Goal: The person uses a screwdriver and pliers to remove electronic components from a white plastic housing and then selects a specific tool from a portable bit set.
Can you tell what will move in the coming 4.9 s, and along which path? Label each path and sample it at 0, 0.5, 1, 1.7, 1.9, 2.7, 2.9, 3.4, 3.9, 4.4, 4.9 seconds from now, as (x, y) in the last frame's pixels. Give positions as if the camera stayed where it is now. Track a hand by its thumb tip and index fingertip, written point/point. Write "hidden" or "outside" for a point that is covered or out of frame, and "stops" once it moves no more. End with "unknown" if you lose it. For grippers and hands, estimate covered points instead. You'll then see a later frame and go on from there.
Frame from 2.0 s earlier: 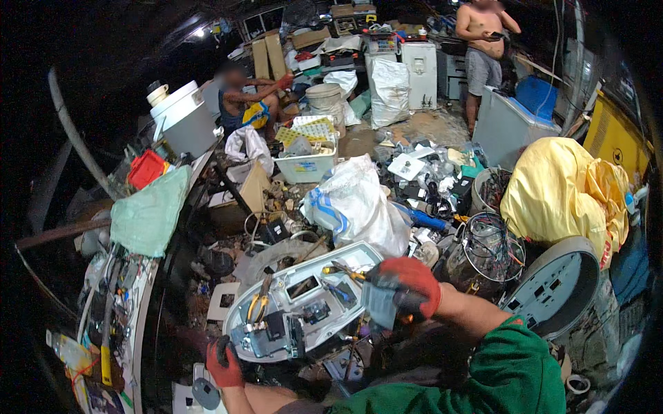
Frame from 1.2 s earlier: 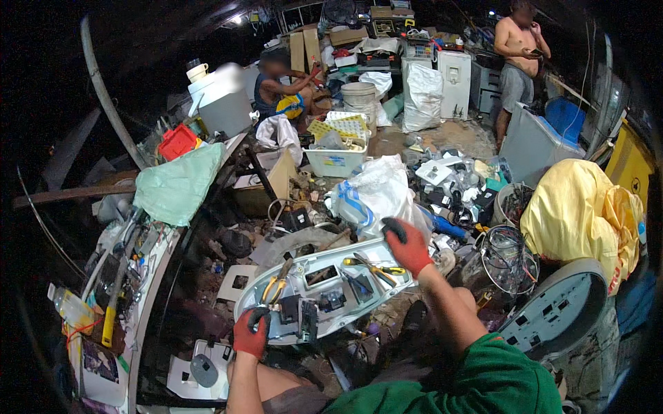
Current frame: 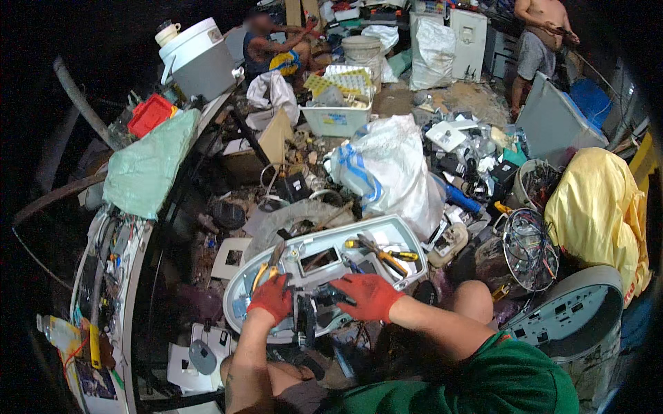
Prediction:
white oval plastic housing: (325, 275) (325, 275) (325, 275) (325, 275) (327, 290) (331, 286) (329, 287) stops
large yellow-capped screwdriver: (357, 244) (357, 244) (357, 244) (357, 244) (357, 244) (357, 244) (357, 244) (362, 245) (367, 232) (296, 266) (314, 286)
black component with metal bracket: (305, 319) (305, 319) (305, 319) (294, 313) (283, 311) (274, 308) (274, 308) (274, 308) (274, 308) (274, 308) hidden
left hand: (289, 294)/(283, 278) (274, 294)/(268, 280) (273, 295)/(267, 275) (284, 308)/(275, 286) (262, 302)/(248, 278) (241, 287)/(238, 274) (243, 282)/(240, 270) (264, 269)/(262, 258) (269, 267)/(272, 259) (298, 271)/(297, 248) (326, 280)/(322, 258)
right hand: (338, 306)/(333, 280) (341, 306)/(338, 284) (351, 291)/(350, 263) (354, 286)/(351, 270) (394, 247)/(393, 238) (413, 244)/(408, 233) (408, 243)/(403, 233) (390, 246)/(390, 240) (392, 224)/(385, 218) (330, 287)/(324, 261) (336, 283)/(311, 259)

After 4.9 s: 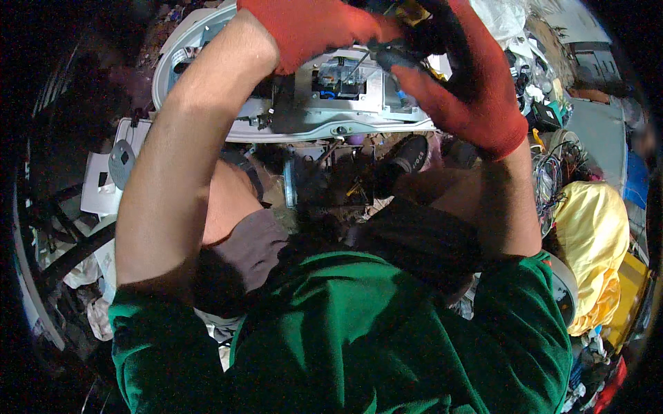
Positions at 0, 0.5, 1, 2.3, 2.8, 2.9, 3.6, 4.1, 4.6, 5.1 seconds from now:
large yellow-capped screwdriver: (399, 23) (408, 32) (408, 36) (398, 51) (399, 51) (399, 51) (401, 54) (396, 51) (390, 49) (385, 47)
left hand: (396, 37)/(399, 5) (365, 50)/(361, 35) (361, 63)/(366, 54) (359, 63)/(345, 54) (366, 63)/(349, 55) (366, 64)/(348, 55) (362, 64)/(349, 53) (359, 64)/(353, 48) (377, 71)/(367, 55) (382, 75)/(395, 33)
right hand: (411, 53)/outside (417, 41)/outside (406, 54)/(400, 8) (398, 57)/(388, 6) (401, 60)/(389, 14) (401, 60)/(390, 14) (397, 59)/(385, 15) (389, 51)/(386, 20) (397, 61)/(396, 27) (392, 66)/(383, 18)

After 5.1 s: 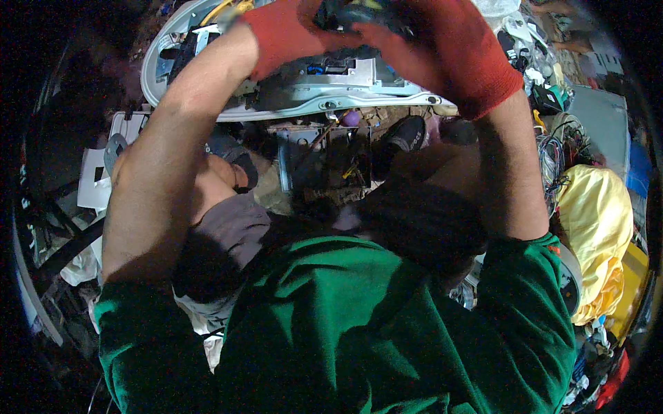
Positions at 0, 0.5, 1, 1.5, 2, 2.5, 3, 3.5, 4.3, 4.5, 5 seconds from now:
large yellow-capped screwdriver: (363, 8) (349, 18) (338, 26) (344, 20) (351, 15) (357, 10) (308, 10) (342, 30) outside outside outside
slim black and yellow screwdriver: hidden hidden (442, 70) (442, 70) (442, 70) (440, 64) (438, 58) (470, 48) (491, 31) (472, 55) (463, 59)
left hand: (367, 43)/(380, 3) (353, 52)/(348, 28) (340, 57)/(345, 28) (321, 59)/(327, 34) (331, 64)/(343, 40) (347, 48)/(332, 13) (340, 40)/(332, 11) (332, 50)/(343, 17) outside outside outside
right hand: (374, 30)/outside (374, 46)/outside (367, 42)/outside (348, 50)/outside (354, 68)/(346, 0) (390, 24)/outside (451, 59)/(448, 52) (470, 58)/(472, 47) (505, 42)/(497, 27) (475, 63)/(463, 37) (475, 65)/(468, 51)

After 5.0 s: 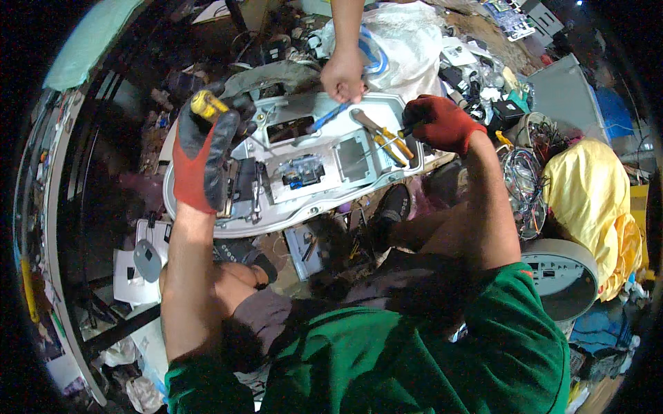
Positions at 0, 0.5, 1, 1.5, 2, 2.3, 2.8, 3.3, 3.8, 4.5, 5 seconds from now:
large yellow-capped screwdriver: (223, 114) (231, 110) (231, 111) (282, 114) (287, 125) (280, 132) (316, 99) (333, 109) (365, 97) (381, 99) (340, 149)
slim black and yellow screwdriver: (408, 130) (414, 136) (399, 133) hidden hidden hidden hidden hidden (405, 146) stops
left hand: (232, 113)/(223, 88) (241, 117)/(231, 95) (244, 119)/(238, 97) (287, 132)/(282, 104) (265, 149)/(274, 119) (258, 165)/(274, 148) (250, 180)/(253, 147) (251, 168)/(262, 142) (248, 157)/(258, 132) (247, 161)/(254, 133) (282, 178)/(284, 152)
right hand: (418, 131)/(410, 120) (414, 138)/(407, 130) (410, 136)/(409, 126) (304, 153)/(297, 85) (294, 126)/(285, 90) (298, 130)/(292, 97) (335, 93)/(337, 63) (348, 112)/(339, 89) (372, 88)/(371, 67) (377, 103)/(375, 83) (338, 158)/(325, 142)

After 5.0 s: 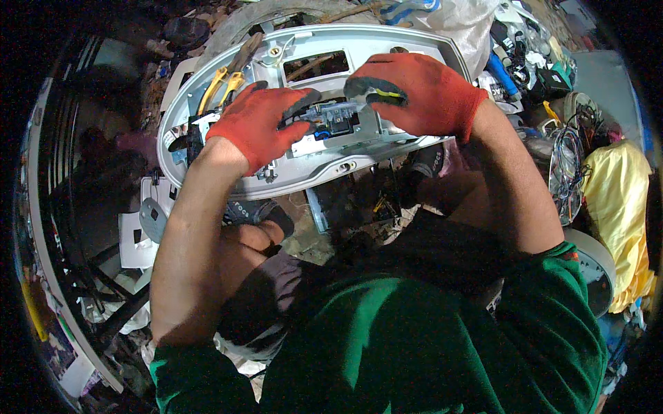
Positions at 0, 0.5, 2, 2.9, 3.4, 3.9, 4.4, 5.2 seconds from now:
large yellow-capped screwdriver: (381, 95) (359, 101) outside (315, 30) (312, 29) (311, 44) hidden hidden
left hand: (300, 128)/(304, 95) (307, 129)/(306, 97) (303, 103)/(301, 68) (310, 88)/(319, 77) (305, 94)/(312, 76) (307, 105)/(313, 82) (331, 122)/(335, 85) (297, 75)/(295, 53)
right hand: (378, 106)/(360, 84) (365, 117)/(359, 97) (374, 6)/outside (325, 31)/outside (327, 31)/outside (333, 43)/(311, 2) (342, 110)/(334, 51) (316, 111)/(296, 87)

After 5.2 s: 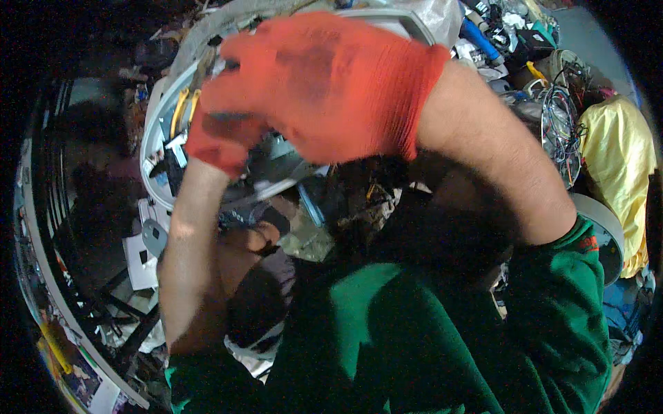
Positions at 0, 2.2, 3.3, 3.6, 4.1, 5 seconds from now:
large yellow-capped screwdriver: hidden (206, 56) (242, 60) (265, 40) outside (345, 29)
left hand: (250, 83)/(248, 60) (240, 71)/(225, 48) (281, 90)/(272, 73) (284, 81)/(277, 71) (296, 151)/(289, 104) (293, 157)/(285, 119)
right hand: (257, 123)/(237, 102) (259, 92)/(216, 29) (286, 74)/(226, 15) (300, 54)/outside outside (358, 15)/(356, 6)

